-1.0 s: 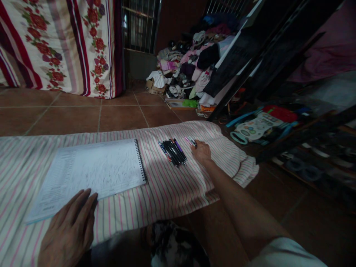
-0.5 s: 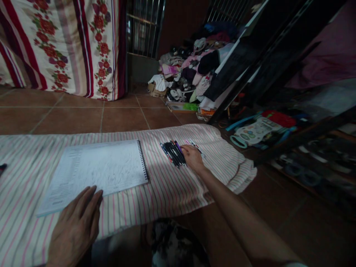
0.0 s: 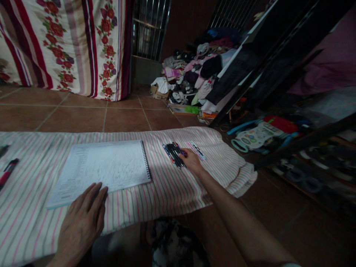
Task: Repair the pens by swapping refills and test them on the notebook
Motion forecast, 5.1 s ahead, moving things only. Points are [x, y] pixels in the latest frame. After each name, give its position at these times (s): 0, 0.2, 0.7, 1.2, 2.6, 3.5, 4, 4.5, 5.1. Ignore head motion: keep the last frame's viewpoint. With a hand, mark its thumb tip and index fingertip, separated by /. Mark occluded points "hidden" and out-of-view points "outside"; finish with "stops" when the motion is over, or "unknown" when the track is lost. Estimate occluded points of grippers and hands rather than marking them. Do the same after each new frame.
red pen barrel: [7, 174] [7, 174] [7, 174] [7, 174] [98, 159] [103, 162] [88, 159] [90, 161] [109, 166]
left hand: [104, 204]/[108, 189] [103, 203]/[108, 188] [101, 201]/[108, 186] [44, 182]/[52, 173] [79, 171]/[86, 167] [104, 162]/[105, 163] [94, 160]/[88, 159] [99, 162]/[94, 159] [106, 170]/[109, 167]
right hand: [180, 154]/[179, 150] [182, 153]/[180, 149] [149, 154]/[147, 149] [123, 165]/[120, 162] [116, 152]/[117, 150] [120, 151]/[118, 149] [107, 160]/[107, 159] [113, 153]/[112, 155] [120, 151]/[119, 154]

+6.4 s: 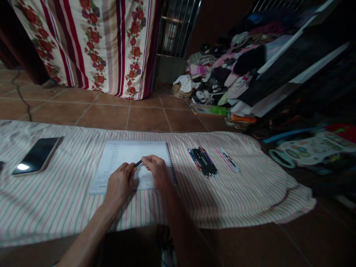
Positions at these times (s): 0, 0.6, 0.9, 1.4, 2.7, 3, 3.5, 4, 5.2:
right hand: [143, 157]/[143, 162] [142, 156]/[143, 160] [142, 158]/[143, 160] [142, 156]/[142, 159] [141, 159]/[142, 162] [145, 157]/[144, 157] [146, 156]/[145, 157] [148, 156]/[147, 155] [148, 154]/[149, 152]

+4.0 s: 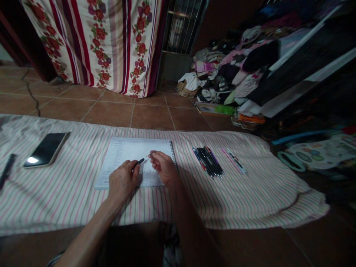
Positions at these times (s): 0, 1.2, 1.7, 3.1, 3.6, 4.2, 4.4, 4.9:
small metal pen tip: [150, 156] [152, 153] [151, 153] [149, 155] [157, 154] stops
right hand: [152, 154]/[151, 153] [153, 151]/[153, 150] [150, 151]/[152, 150] [150, 152]/[151, 151] [158, 157]/[155, 155] stops

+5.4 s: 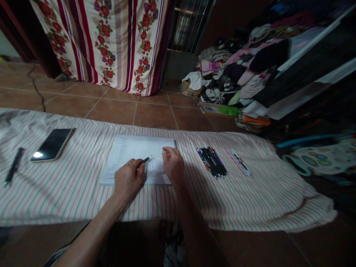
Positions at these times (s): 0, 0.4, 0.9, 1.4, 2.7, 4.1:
red pen barrel: [141, 163] [141, 163] [140, 161] [141, 162] [139, 164] [128, 168]
small metal pen tip: [164, 150] [161, 152] hidden hidden hidden [159, 156]
left hand: [142, 165]/[143, 163] [142, 165]/[143, 164] [140, 163]/[141, 162] [142, 163]/[143, 162] [142, 165]/[142, 160] [129, 167]/[133, 173]
right hand: [166, 152]/[162, 149] [162, 154]/[159, 152] [153, 156]/[149, 155] [149, 155]/[146, 155] [146, 156]/[147, 157] [130, 161]/[131, 159]

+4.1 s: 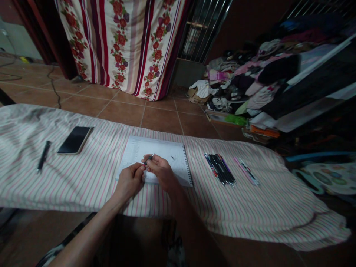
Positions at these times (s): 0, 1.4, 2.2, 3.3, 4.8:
right hand: [146, 161]/[145, 159] [145, 162]/[147, 163] [146, 163]/[147, 163] [146, 162]/[148, 165] [154, 158]/[154, 158]

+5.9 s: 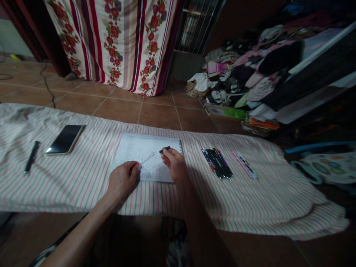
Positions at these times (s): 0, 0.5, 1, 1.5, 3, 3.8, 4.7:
black pen grip section: [165, 150] [171, 149] [167, 153] [165, 158] hidden hidden [169, 157]
thin pen refill: [147, 159] [149, 156] [152, 156] [152, 155] [159, 155] [155, 161] [143, 154]
right hand: [162, 149]/[164, 151] [169, 149]/[168, 146] [166, 157]/[166, 152] [165, 161]/[165, 159] [167, 146]/[164, 149] [160, 151]/[159, 157] [150, 157]/[145, 155]

